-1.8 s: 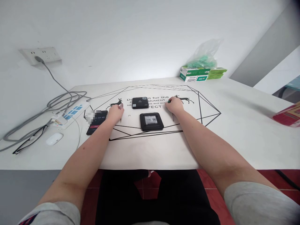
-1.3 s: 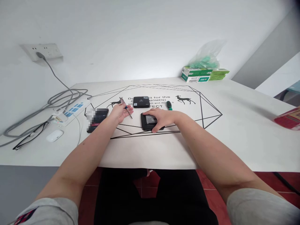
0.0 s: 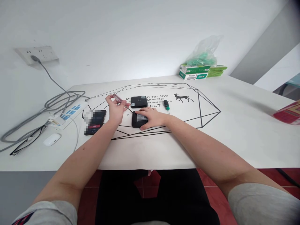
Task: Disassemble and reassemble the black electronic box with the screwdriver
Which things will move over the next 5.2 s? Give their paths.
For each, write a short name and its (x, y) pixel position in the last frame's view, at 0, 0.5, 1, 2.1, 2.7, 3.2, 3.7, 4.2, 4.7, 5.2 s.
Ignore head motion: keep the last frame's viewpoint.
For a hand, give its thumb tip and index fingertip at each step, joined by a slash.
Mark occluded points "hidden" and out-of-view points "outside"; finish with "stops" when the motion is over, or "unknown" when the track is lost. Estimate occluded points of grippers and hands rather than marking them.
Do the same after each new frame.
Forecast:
small red and blue screwdriver: (122, 103) (125, 101) (121, 106) (124, 110) (122, 111) (119, 112) stops
black box cover with label and metal plate: (142, 119) (141, 118) (142, 118) (143, 119) (144, 119) (145, 117) (151, 110) (147, 132) stops
black box shell: (140, 124) (140, 123) (140, 123) (142, 125) (143, 124) (146, 124) (143, 121) (143, 117) stops
left hand: (126, 100)/(115, 95) (130, 102)/(121, 90) (126, 104)/(114, 97) (128, 110)/(123, 101) (134, 114)/(134, 104) (142, 130)/(140, 106) (140, 126)/(139, 112) (139, 123)/(137, 113) stops
right hand: (140, 130)/(134, 112) (140, 130)/(134, 112) (140, 130)/(134, 112) (140, 131)/(134, 114) (140, 127)/(136, 115) (141, 124)/(140, 111) (152, 99)/(140, 100) (159, 136)/(156, 126) (146, 126)/(143, 118) (138, 116)/(136, 117)

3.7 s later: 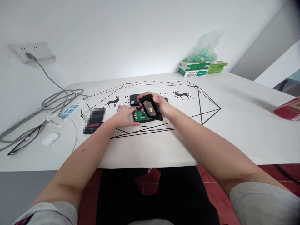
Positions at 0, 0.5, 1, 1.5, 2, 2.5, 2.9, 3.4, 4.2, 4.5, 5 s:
green and black screwdriver: (167, 100) (167, 100) (167, 100) (167, 100) (167, 100) (167, 100) (167, 100) (167, 100) (166, 101) (172, 96) (130, 105)
black box cover with label and metal plate: (151, 108) (147, 130) stops
black box shell: (143, 119) (142, 115) (142, 116) (142, 116) (143, 117) (143, 116) (142, 114) (140, 112) (141, 112) (143, 113) (143, 116)
green circuit board: (141, 116) (141, 116) (141, 116) (143, 115) (142, 115) (143, 110) (155, 103) (159, 109) (161, 115) stops
left hand: (140, 124)/(139, 110) (138, 121)/(137, 111) (138, 121)/(136, 109) (138, 120)/(136, 110) (139, 120)/(135, 114) (139, 113)/(143, 111) (139, 119)/(138, 110) (136, 118)/(134, 110) (142, 121)/(142, 112) (142, 116)/(144, 114) (141, 133)/(141, 124)
right hand: (151, 96)/(139, 98) (159, 134)/(155, 123) (146, 124)/(142, 116) (137, 114)/(135, 115) (136, 113)/(136, 114) (149, 103)/(152, 107) (159, 101)/(158, 99) (164, 105)/(162, 103) (165, 103)/(168, 99) (167, 96)/(170, 88) (136, 105)/(133, 89)

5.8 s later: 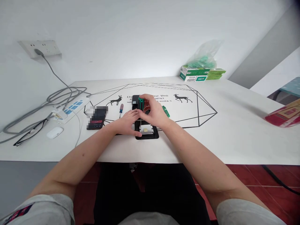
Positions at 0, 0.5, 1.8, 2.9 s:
left hand: (143, 136)/(146, 115) (143, 136)/(147, 116) (143, 136)/(143, 124) (142, 138)/(141, 124)
right hand: (138, 111)/(137, 97) (139, 110)/(138, 97) (138, 111)/(138, 99) (141, 104)/(134, 99)

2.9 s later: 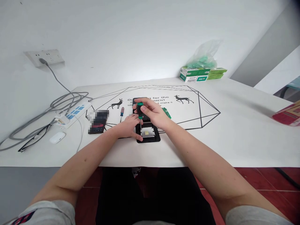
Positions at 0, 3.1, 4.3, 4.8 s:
green and black screwdriver: (140, 112) (144, 111) (142, 111) (147, 105)
left hand: (144, 141)/(142, 127) (142, 135)/(143, 118) (141, 135)/(143, 118) (142, 129)/(141, 122)
right hand: (140, 107)/(134, 103) (142, 105)/(140, 101) (146, 109)/(139, 101) (145, 104)/(148, 95)

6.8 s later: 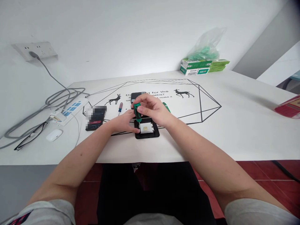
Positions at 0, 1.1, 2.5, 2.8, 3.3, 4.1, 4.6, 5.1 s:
green and black screwdriver: (138, 113) (141, 110) (139, 110) (141, 110) (141, 109) (139, 110) (146, 101) (148, 98)
left hand: (140, 132)/(142, 115) (139, 131)/(143, 114) (138, 131)/(144, 114) (139, 131)/(143, 113) (139, 131)/(142, 115) (139, 130)/(142, 116) (138, 129)/(141, 118) (131, 113)/(132, 114)
right hand: (137, 109)/(135, 105) (140, 105)/(139, 99) (139, 105)/(139, 101) (137, 109)/(140, 100) (143, 103)/(139, 99) (143, 105)/(133, 100) (144, 96)/(147, 89) (147, 94)/(150, 87)

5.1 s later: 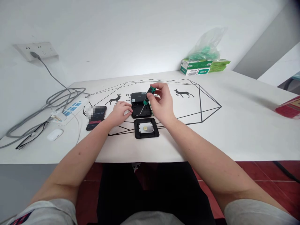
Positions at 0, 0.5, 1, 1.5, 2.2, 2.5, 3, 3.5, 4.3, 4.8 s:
green and black screwdriver: (148, 98) (148, 101) (149, 103) (149, 104) (144, 109) (145, 107) stops
left hand: (131, 113)/(132, 114) (126, 108)/(129, 107) (143, 136)/(139, 128) (139, 135)/(135, 126) (137, 136)/(136, 124) (138, 134)/(139, 119) (139, 133)/(139, 117) (140, 131)/(140, 116) (140, 129)/(139, 116) (140, 127)/(139, 116)
right hand: (147, 94)/(150, 87) (147, 96)/(147, 90) (147, 100)/(144, 96) (145, 101)/(143, 96) (139, 103)/(139, 99) (145, 95)/(138, 98) (140, 103)/(143, 98) (148, 94)/(142, 98) (150, 98)/(144, 97) (139, 102)/(146, 97)

